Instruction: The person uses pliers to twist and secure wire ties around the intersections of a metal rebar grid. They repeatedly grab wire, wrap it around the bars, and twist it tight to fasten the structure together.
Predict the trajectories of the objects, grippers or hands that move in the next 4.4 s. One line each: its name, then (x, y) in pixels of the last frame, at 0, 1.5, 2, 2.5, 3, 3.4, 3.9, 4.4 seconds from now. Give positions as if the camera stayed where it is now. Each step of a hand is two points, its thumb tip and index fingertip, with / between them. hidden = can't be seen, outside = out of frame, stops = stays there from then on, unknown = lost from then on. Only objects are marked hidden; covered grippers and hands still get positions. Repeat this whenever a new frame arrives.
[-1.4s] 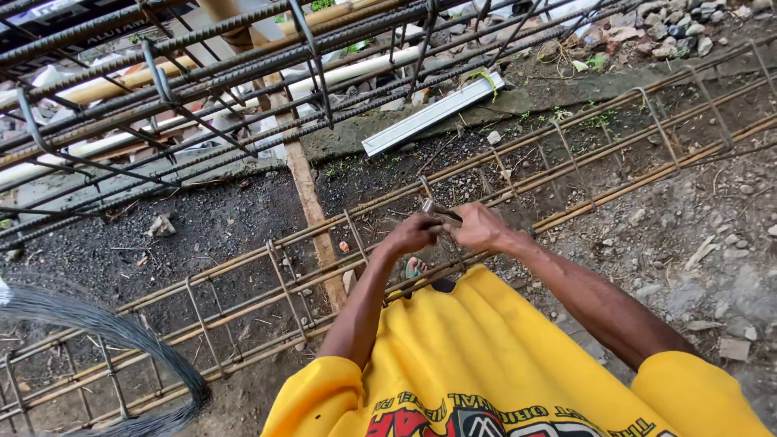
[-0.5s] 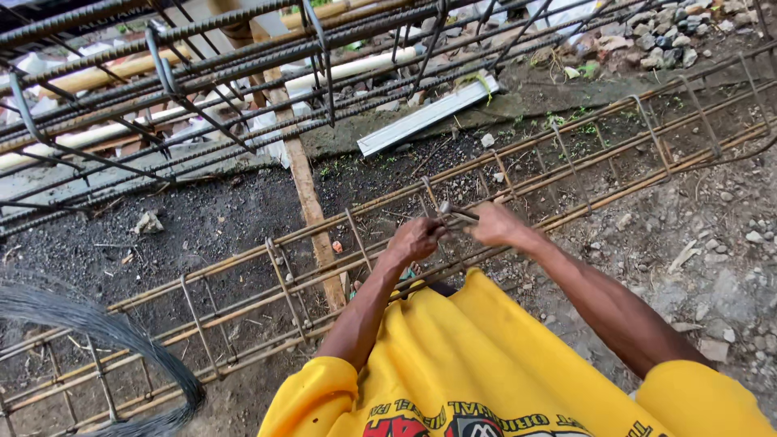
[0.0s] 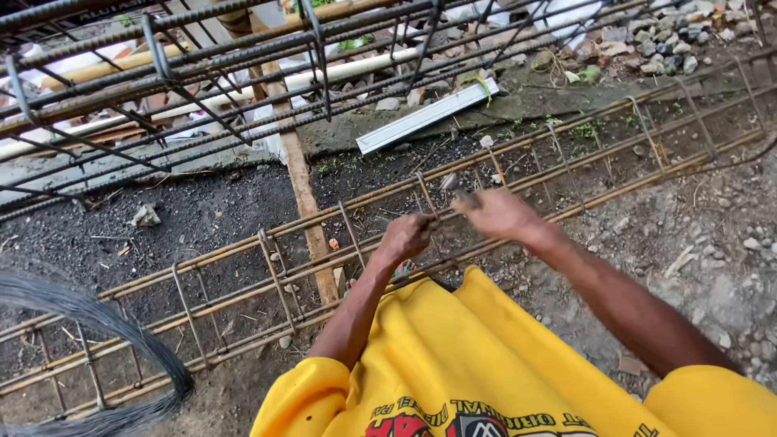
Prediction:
red-handled pliers: (474, 202) (494, 196) (485, 196) (488, 186) (489, 191) (489, 195) (480, 196) (504, 192)
left hand: (430, 230)/(434, 229) (460, 233)/(459, 210) (477, 221)/(474, 204) (490, 216)/(474, 225) (481, 197)/(475, 203) (484, 226)/(493, 207) (494, 212)/(480, 183) (485, 205)/(482, 201)
right hand: (463, 208)/(474, 221) (504, 216)/(500, 212) (496, 199)/(501, 186) (499, 193)/(494, 184) (474, 164)/(537, 137) (472, 207)/(475, 169) (478, 160)/(469, 175) (539, 155)/(502, 144)

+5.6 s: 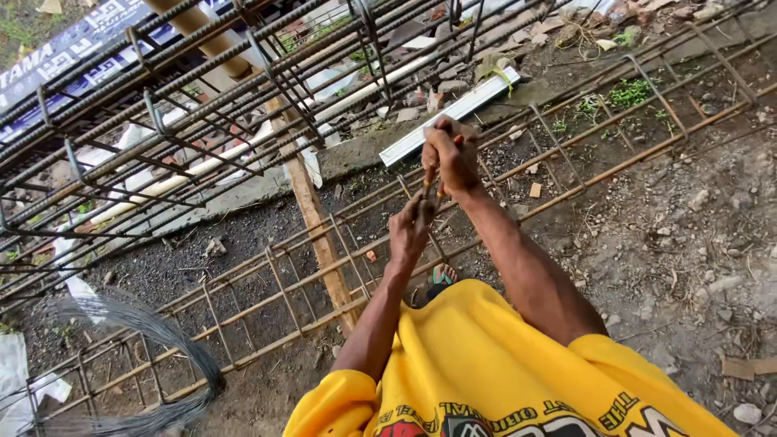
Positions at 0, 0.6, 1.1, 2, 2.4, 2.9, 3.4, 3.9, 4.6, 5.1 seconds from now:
red-handled pliers: (433, 180) (425, 170) (416, 149) (426, 190) (454, 261) (453, 294) (440, 302) (412, 328) (425, 308) (368, 276)
left hand: (427, 204)/(427, 196) (450, 194)/(441, 207) (432, 192)/(439, 193) (418, 197)/(430, 191) (447, 287)/(464, 281) (453, 320)/(460, 322) (423, 300)/(429, 306) (385, 301)/(388, 295) (312, 241)/(319, 238) (352, 257)/(356, 256)
right hand: (427, 130)/(434, 147) (421, 129)/(408, 144) (399, 137)/(402, 136) (424, 117)/(411, 150) (486, 208)/(456, 239) (513, 249)/(470, 272) (490, 259)/(462, 266) (449, 316)/(427, 315) (402, 306)/(395, 314) (353, 273)/(360, 296)

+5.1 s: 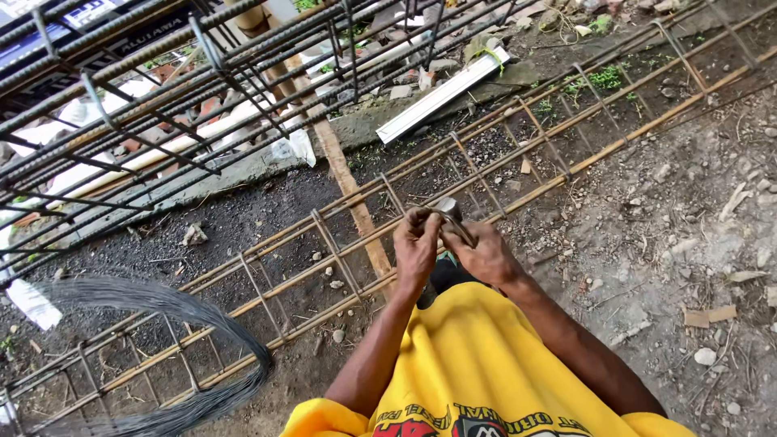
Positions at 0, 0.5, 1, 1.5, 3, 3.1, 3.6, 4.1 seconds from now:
red-handled pliers: (461, 231) (485, 238) (490, 227) (472, 224) (500, 226) (500, 213) (493, 233) (481, 254)
left hand: (437, 214)/(438, 214) (416, 214)/(426, 212) (416, 204)/(429, 204) (416, 192)/(423, 192) (440, 210)/(441, 209) (437, 202)/(439, 201) (407, 237)/(407, 243) (409, 253)/(407, 250)
right hand: (446, 228)/(451, 252) (455, 227)/(460, 256) (465, 218)/(464, 241) (458, 223)/(468, 242) (466, 234)/(482, 249) (473, 210)/(476, 219) (489, 246)/(480, 247) (475, 261)/(471, 260)

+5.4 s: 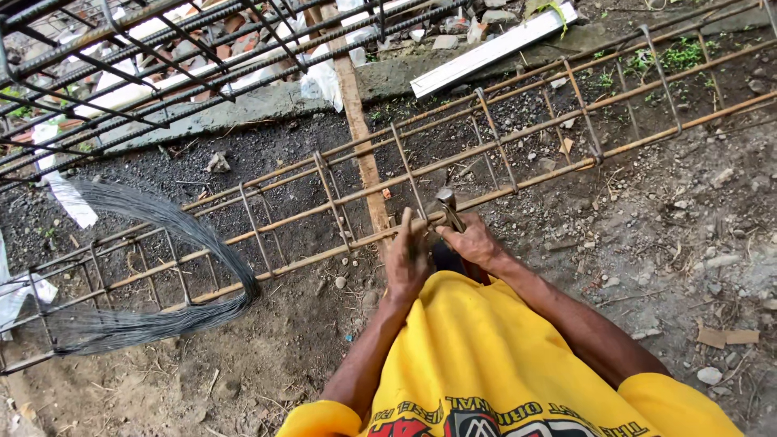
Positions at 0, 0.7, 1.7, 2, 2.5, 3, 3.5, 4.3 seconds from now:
red-handled pliers: (456, 221) (455, 238) (452, 229) (453, 251) (493, 249) (496, 247) (498, 242) (489, 282)
left hand: (420, 240)/(404, 209) (432, 225)/(420, 226) (430, 226)/(421, 229) (428, 229)/(418, 229) (427, 226)/(419, 228) (427, 227)/(420, 229) (429, 225)/(422, 229) (475, 273)/(488, 250)
right hand: (440, 223)/(439, 235) (432, 237)/(439, 258) (433, 221)/(439, 229) (438, 220)/(445, 243) (479, 217)/(479, 231) (508, 266)/(491, 255) (494, 270)/(481, 243) (470, 271)/(474, 277)

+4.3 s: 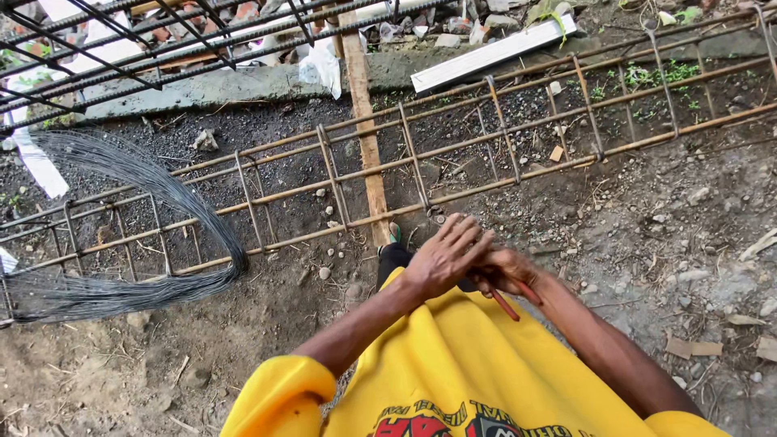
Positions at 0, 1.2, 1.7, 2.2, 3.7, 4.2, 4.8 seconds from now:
red-handled pliers: (488, 269) (502, 254) (496, 249) (506, 254) (490, 222) (424, 229) (418, 210)
bundle of tie wire: (233, 248) (233, 248) (233, 248) (233, 248) (233, 248) (223, 237) (212, 233)
left hand: (476, 258)/(491, 236) (511, 269)/(499, 246) (505, 249)/(509, 244) (504, 258)/(500, 240) (273, 237)/(239, 237) (245, 242)/(216, 235) (222, 224)/(207, 214)
right hand: (469, 258)/(472, 265) (509, 280)/(516, 247) (504, 271)/(511, 277) (516, 276)/(514, 251) (480, 247)/(486, 247) (418, 248)/(424, 249) (405, 230)/(403, 230)

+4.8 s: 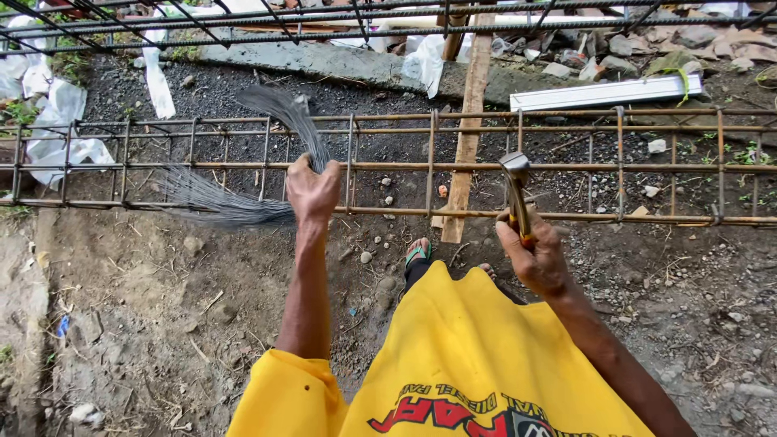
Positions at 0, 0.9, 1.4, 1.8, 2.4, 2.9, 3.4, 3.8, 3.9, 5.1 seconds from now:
red-handled pliers: (520, 209) (502, 205) (412, 182) (352, 170) (352, 180) (337, 187) (338, 187) (324, 190) (328, 191) (653, 237)
bundle of tie wire: (316, 176) (294, 165) (283, 160) (306, 171) (313, 185) (311, 192) (308, 192) (305, 188) (306, 187) (313, 188)
left hand: (327, 171)/(315, 159) outside (298, 145)/(299, 156) (325, 158)/(321, 159) (332, 207)/(322, 189) (315, 201)/(314, 199) (305, 204)/(309, 200) (310, 206)/(312, 201) (311, 208)/(307, 197) (327, 204)/(324, 186)
right hand: (501, 225)/(497, 224) (492, 228)/(491, 231) (394, 194)/(396, 200) (335, 180)/(339, 184) (334, 187)/(340, 192) (320, 195)/(328, 198) (322, 198)/(328, 200) (300, 197)/(309, 199) (304, 196)/(313, 197) (631, 219)/(626, 217)

